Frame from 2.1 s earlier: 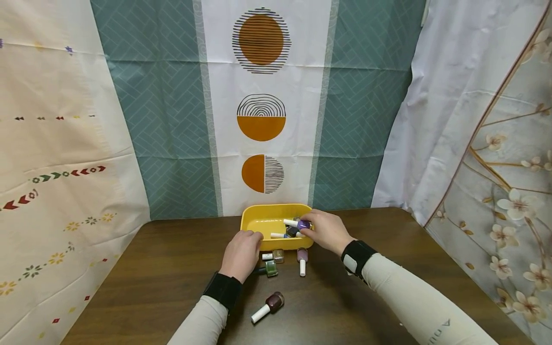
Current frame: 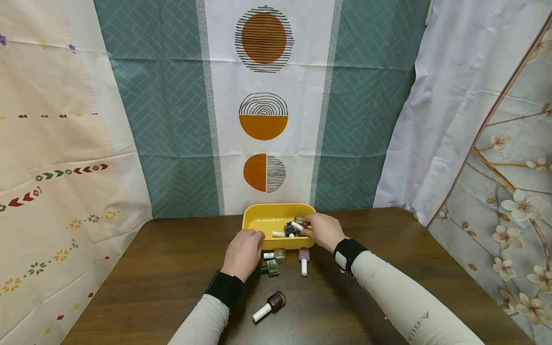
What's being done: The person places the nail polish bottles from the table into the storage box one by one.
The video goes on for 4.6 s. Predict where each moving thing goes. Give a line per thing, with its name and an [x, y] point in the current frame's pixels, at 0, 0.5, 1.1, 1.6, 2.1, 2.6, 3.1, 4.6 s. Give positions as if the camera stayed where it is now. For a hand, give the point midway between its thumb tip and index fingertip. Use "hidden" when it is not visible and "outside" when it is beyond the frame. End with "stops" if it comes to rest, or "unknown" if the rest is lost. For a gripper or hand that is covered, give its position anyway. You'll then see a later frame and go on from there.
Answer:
right hand: [300, 231] [300, 229] [300, 227] [302, 230] [303, 237] [302, 241] [303, 249] [305, 270]

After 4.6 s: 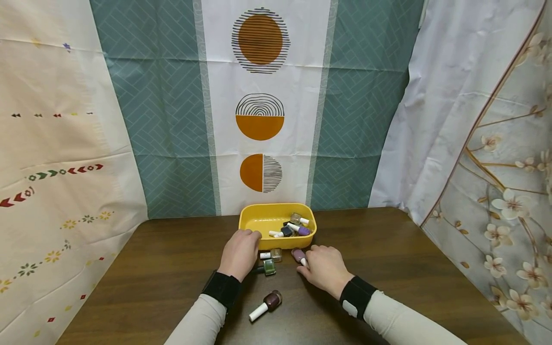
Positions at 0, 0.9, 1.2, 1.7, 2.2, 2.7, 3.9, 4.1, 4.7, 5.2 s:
mauve nail polish bottle: [300, 257] [299, 260] [300, 261] [300, 263] [299, 254] [297, 236] [291, 225] [290, 224] [285, 223] [285, 223]
right hand: [301, 269] [306, 268] [306, 268] [306, 268] [306, 259] [303, 241] [295, 230] [295, 228] [295, 225] [296, 231]

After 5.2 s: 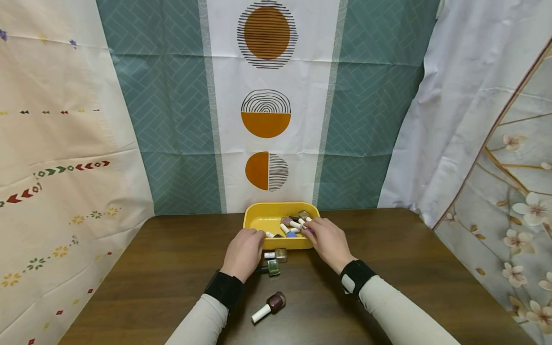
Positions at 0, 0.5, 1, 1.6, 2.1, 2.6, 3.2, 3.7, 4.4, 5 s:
left hand: [262, 241] [262, 242] [263, 242] [263, 243] [263, 244] [262, 256] [271, 291] [268, 310] [266, 315] [264, 316]

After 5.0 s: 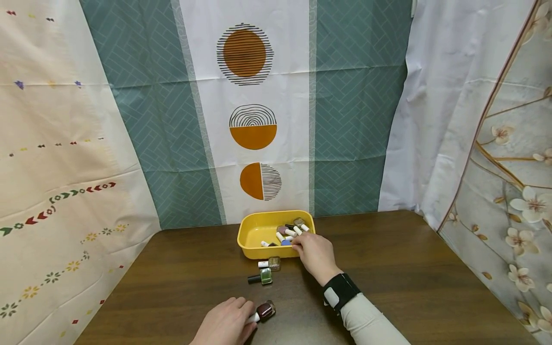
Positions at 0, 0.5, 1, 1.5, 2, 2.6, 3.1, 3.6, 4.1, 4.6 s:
dark red nail polish bottle: [261, 313] [261, 315] [262, 314] [263, 313] [262, 306] [260, 292] [259, 277] [259, 259] [257, 244] [258, 235]
left hand: [250, 323] [248, 324] [249, 324] [249, 321] [250, 316] [248, 300] [248, 284] [249, 267] [248, 253] [249, 244]

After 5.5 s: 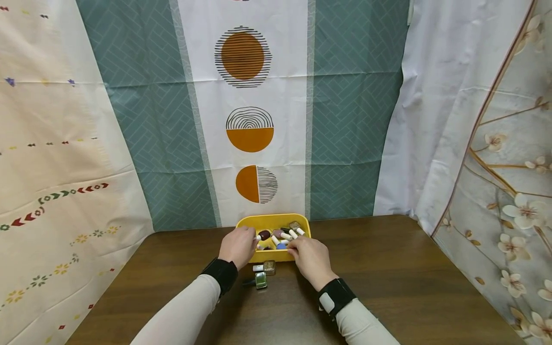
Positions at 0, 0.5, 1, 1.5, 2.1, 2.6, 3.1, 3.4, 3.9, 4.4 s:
left hand: [253, 243] [254, 243] [253, 245] [254, 247] [254, 247] [254, 244] [256, 243] [256, 245] [259, 256] [257, 271]

